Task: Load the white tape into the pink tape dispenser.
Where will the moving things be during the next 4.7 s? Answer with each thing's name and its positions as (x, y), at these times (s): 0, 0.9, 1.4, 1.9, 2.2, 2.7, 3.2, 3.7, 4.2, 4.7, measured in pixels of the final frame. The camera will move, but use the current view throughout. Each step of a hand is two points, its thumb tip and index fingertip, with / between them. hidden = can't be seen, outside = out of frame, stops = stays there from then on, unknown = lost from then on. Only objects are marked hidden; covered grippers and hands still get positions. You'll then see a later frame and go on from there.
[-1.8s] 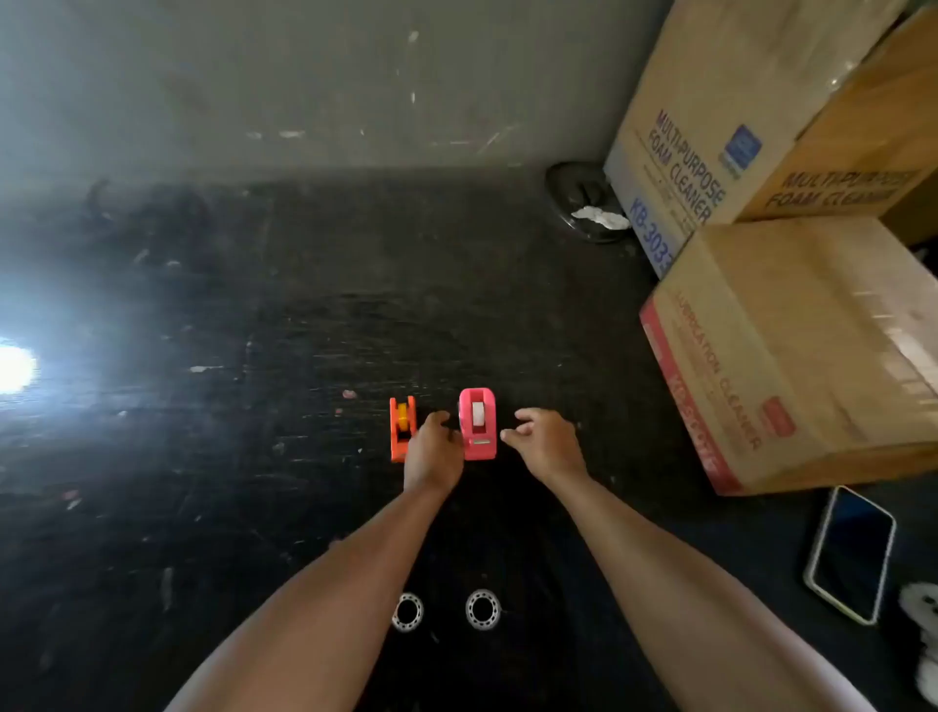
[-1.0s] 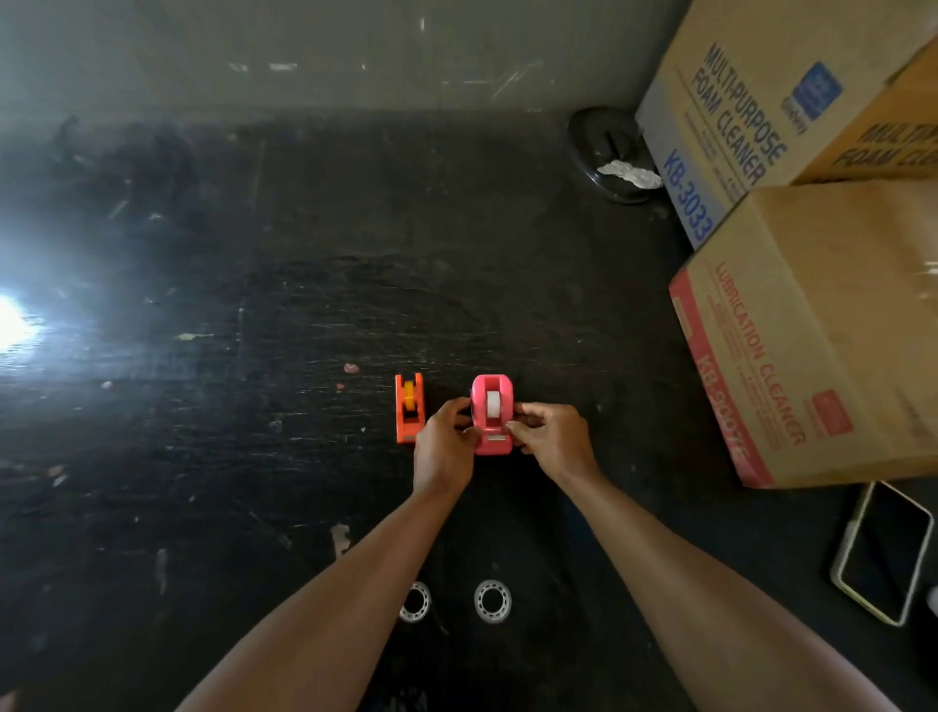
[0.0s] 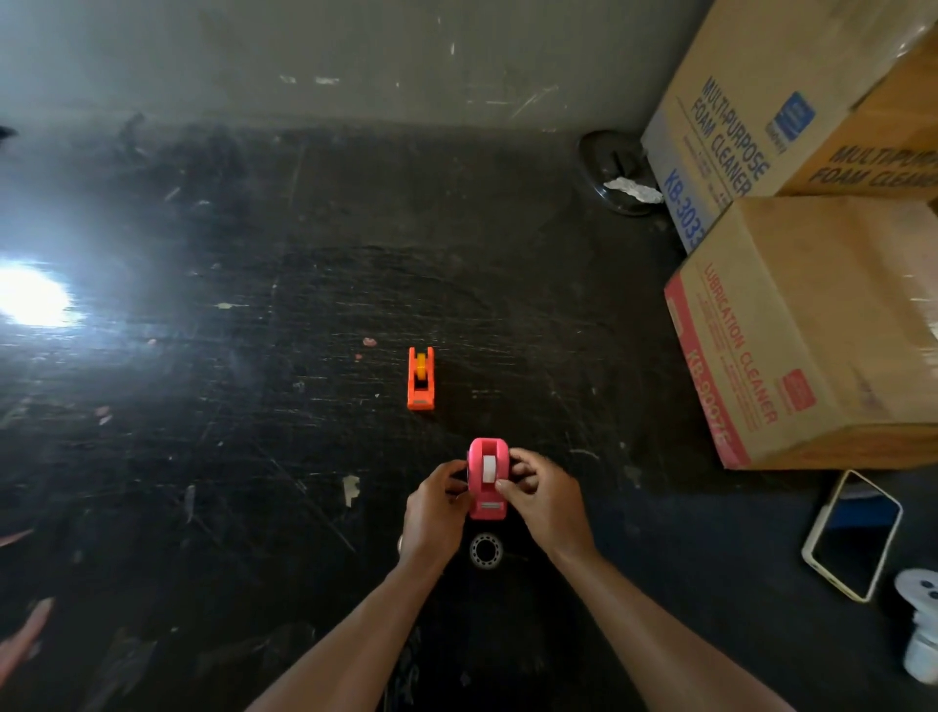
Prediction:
white tape roll: (488, 468) (493, 470) (490, 487) (516, 498) (535, 526) (546, 535) (552, 533) (552, 533) hidden hidden
clear plastic spindle: hidden hidden (481, 487) (479, 500) (474, 505) (468, 521) (464, 529) (465, 547) (474, 533) hidden
white tape roll: (485, 551) (485, 551) (485, 551) (485, 551) (485, 551) (485, 551) (485, 551) (487, 552) (496, 529) (496, 525)
left hand: (467, 494)/(462, 461) (464, 486)/(467, 466) (469, 496)/(480, 488) (468, 498)/(477, 497) (458, 505)/(466, 501) (454, 522)/(462, 517) (448, 531)/(456, 523) (450, 545)/(459, 540) (469, 533)/(479, 524) (474, 523)/(483, 516)
right hand: (499, 481)/(509, 446) (489, 479)/(492, 441) (491, 498)/(488, 463) (512, 513)/(514, 480) (524, 537)/(531, 514) (542, 551)/(555, 513) (488, 574)/(506, 522) (477, 570)/(488, 525) (478, 553)/(491, 513) (490, 550)/(488, 499)

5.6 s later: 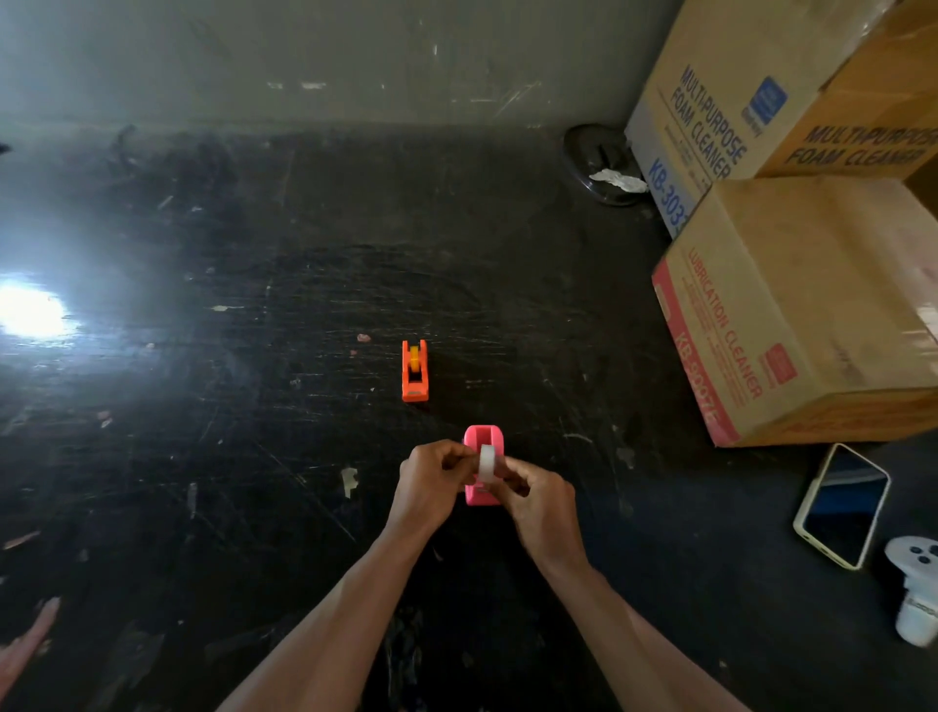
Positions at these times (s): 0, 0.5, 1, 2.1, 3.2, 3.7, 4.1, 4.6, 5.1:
white tape roll: (487, 462) (488, 451) (489, 449) (490, 448) (491, 452) (491, 451) (491, 452) (491, 451) (496, 442)
left hand: (471, 459)/(478, 456) (472, 449)/(477, 444) (476, 447)/(478, 443) (472, 456)/(460, 424) (471, 454)/(463, 417) (472, 456)/(464, 419) (471, 455)/(462, 419) (467, 446)/(463, 417) (447, 439)/(443, 421)
right hand: (483, 480)/(483, 458) (486, 463)/(482, 459) (487, 460)/(482, 459) (498, 467)/(494, 456) (509, 505)/(502, 488) (512, 513)/(503, 488) (483, 492)/(518, 452) (470, 490)/(509, 452) (473, 483)/(514, 449)

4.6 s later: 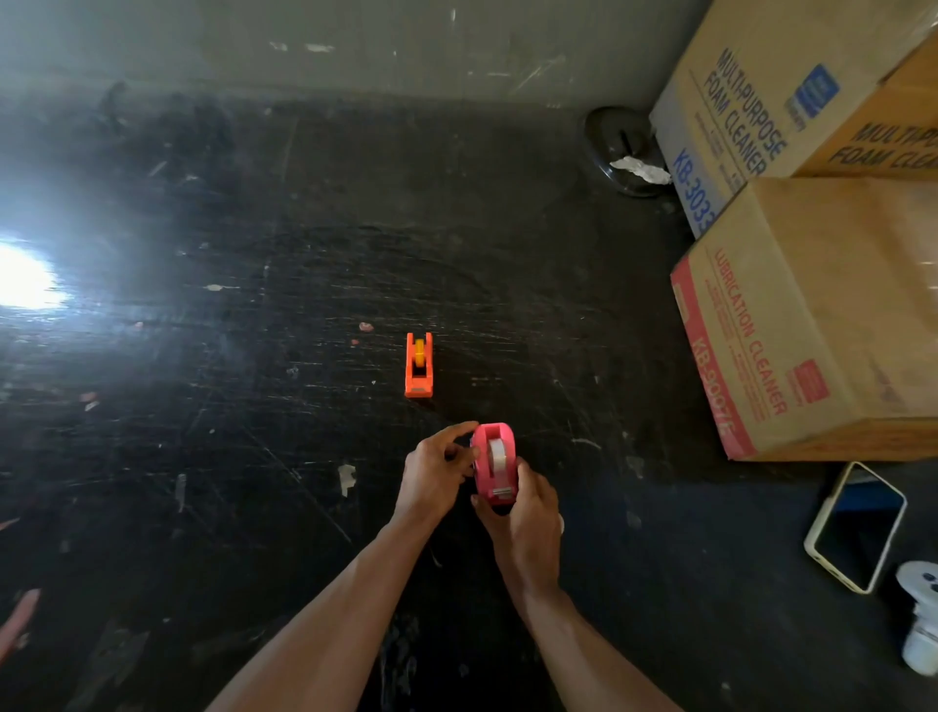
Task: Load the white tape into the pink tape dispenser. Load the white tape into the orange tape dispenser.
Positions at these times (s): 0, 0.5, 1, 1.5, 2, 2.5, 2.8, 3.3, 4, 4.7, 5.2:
pink tape dispenser: (495, 464) (499, 456) (500, 382) (496, 354) stops
white tape roll: (497, 455) (502, 446) (504, 374) (499, 346) stops
orange tape dispenser body: (422, 367) (422, 367) (422, 367) (422, 367) (422, 367) (422, 367) (423, 363) (439, 413) (465, 469) (466, 496) (499, 513)
orange dispenser side cover: (409, 364) (409, 364) (409, 364) (409, 364) (409, 364) (409, 364) (410, 362) (424, 411) (375, 456) (358, 470) (358, 470)
yellow tape roll: (419, 352) (419, 352) (419, 352) (419, 352) (419, 352) (419, 352) (419, 349) (435, 396) (455, 452) (456, 478) (453, 493)
left hand: (472, 449)/(468, 418) (451, 441)/(447, 421) (403, 424)/(360, 390) (405, 424)/(360, 387) (402, 416)/(362, 386) (397, 362)/(392, 347) (404, 351)/(405, 337) (419, 399)/(421, 380) (380, 453)/(369, 433) (446, 487)/(441, 449) (455, 497)/(448, 467)
right hand: (473, 496)/(516, 456) (477, 488)/(520, 453) (478, 410)/(521, 382) (472, 380)/(515, 356) (473, 400)/(526, 376) (436, 373)/(450, 358) (430, 356)/(438, 348) (441, 408)/(443, 399) (462, 465)/(463, 454) (471, 492)/(465, 480) (502, 515)/(498, 502)

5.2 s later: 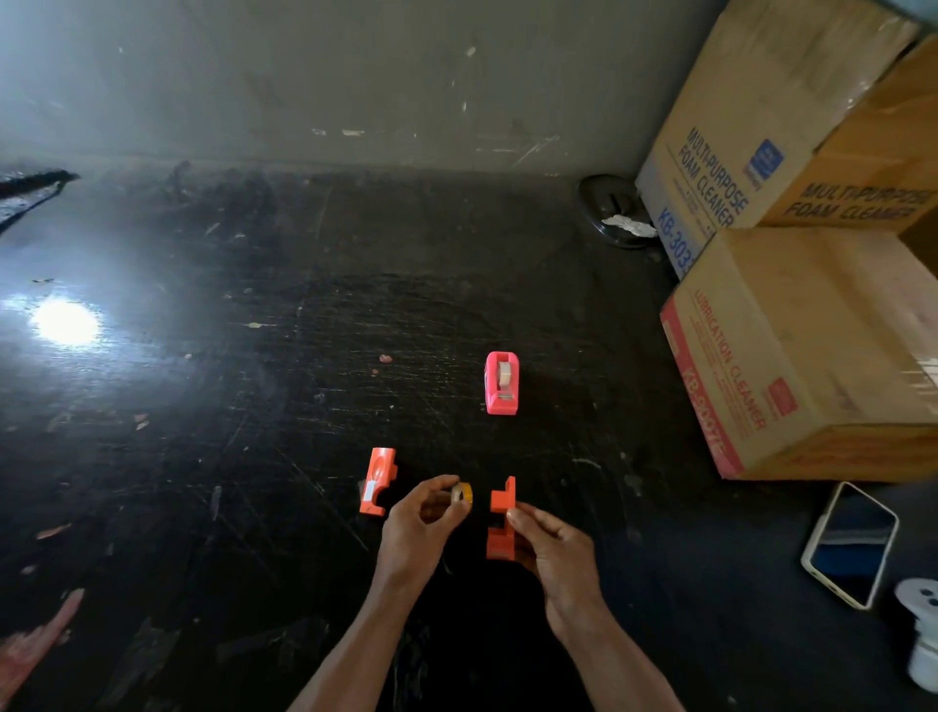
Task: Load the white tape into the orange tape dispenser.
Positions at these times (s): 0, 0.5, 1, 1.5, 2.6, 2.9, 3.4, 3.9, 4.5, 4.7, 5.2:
white tape roll: hidden hidden hidden (424, 545) (471, 512) (477, 511) (483, 515) (477, 498) (460, 475) stops
orange tape dispenser body: (506, 518) (532, 534) (532, 532) (523, 540) (490, 531) (486, 534) (489, 535) (480, 517) (463, 492) stops
orange dispenser side cover: (377, 482) (377, 482) (377, 482) (377, 482) (377, 482) (377, 482) (377, 482) (379, 467) (392, 473) stops
yellow tape roll: (463, 496) (478, 521) stops
left hand: (465, 500)/(459, 474) (489, 527)/(475, 492) (477, 513)/(452, 478) (437, 555)/(422, 511) (471, 526)/(462, 489) (480, 529)/(470, 492) (442, 533)/(431, 499) (390, 476)/(375, 490) (386, 492)/(386, 473) (389, 491)/(388, 477) (391, 490)/(386, 492)
right hand: (508, 517)/(504, 507) (534, 531)/(537, 520) (529, 528)/(532, 521) (523, 534)/(528, 521) (496, 527)/(491, 511) (489, 529)/(487, 514) (498, 530)/(491, 519) (483, 514)/(483, 502) (467, 489)/(468, 477) (468, 492)/(468, 480) (460, 489)/(463, 479)

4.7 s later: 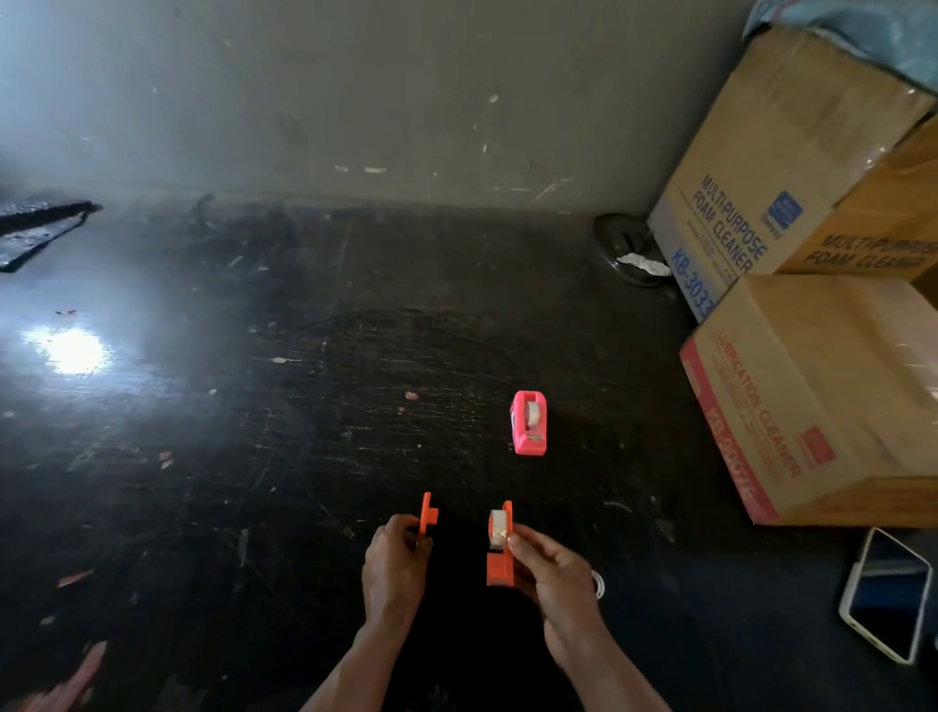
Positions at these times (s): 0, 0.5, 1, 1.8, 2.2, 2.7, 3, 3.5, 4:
white tape roll: (498, 527) (493, 524) (490, 525) (479, 509) (484, 508) stops
orange tape dispenser body: (504, 546) (499, 541) (496, 542) (484, 528) (488, 527) stops
orange dispenser side cover: (427, 517) (428, 516) (439, 507) (453, 516) (459, 517) (463, 514) (464, 511) (469, 513) (473, 514)
left hand: (421, 537)/(420, 521) (425, 536)/(420, 538) (432, 530)/(428, 535) (454, 537)/(452, 519) (461, 539)/(461, 510) (461, 537)/(454, 501) (459, 533)/(461, 502) (472, 554)/(470, 509) (467, 545)/(470, 513)
right hand: (509, 541)/(508, 528) (501, 538)/(501, 526) (499, 539)/(497, 526) (488, 521)/(488, 509) (494, 521)/(492, 508) stops

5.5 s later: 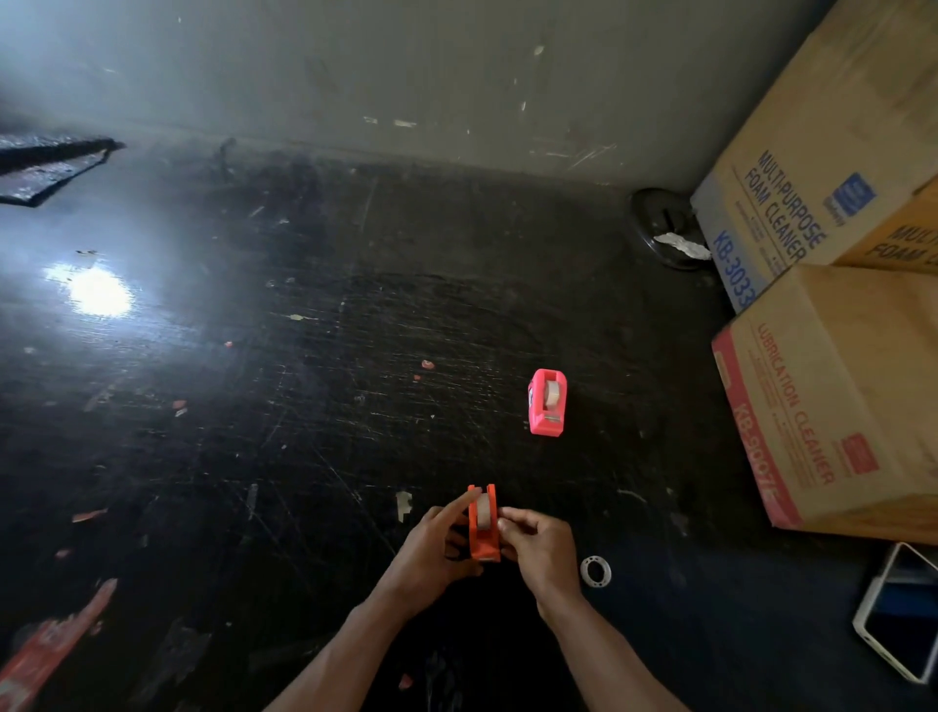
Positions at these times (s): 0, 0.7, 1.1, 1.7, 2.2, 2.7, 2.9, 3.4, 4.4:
left hand: (479, 572)/(478, 485) (482, 565)/(483, 483) (482, 565)/(490, 485) (487, 560)/(489, 487) (486, 562)/(487, 489) (477, 563)/(484, 491) (476, 563)/(485, 489) (470, 564)/(486, 488) (414, 492)/(401, 454)
right hand: (501, 522)/(496, 507) (494, 534)/(482, 508) (494, 528)/(483, 515) (494, 554)/(484, 551) (499, 569)/(486, 557) (495, 575)/(486, 558) (498, 575)/(488, 558) (504, 573)/(491, 542) (471, 518)/(509, 501)

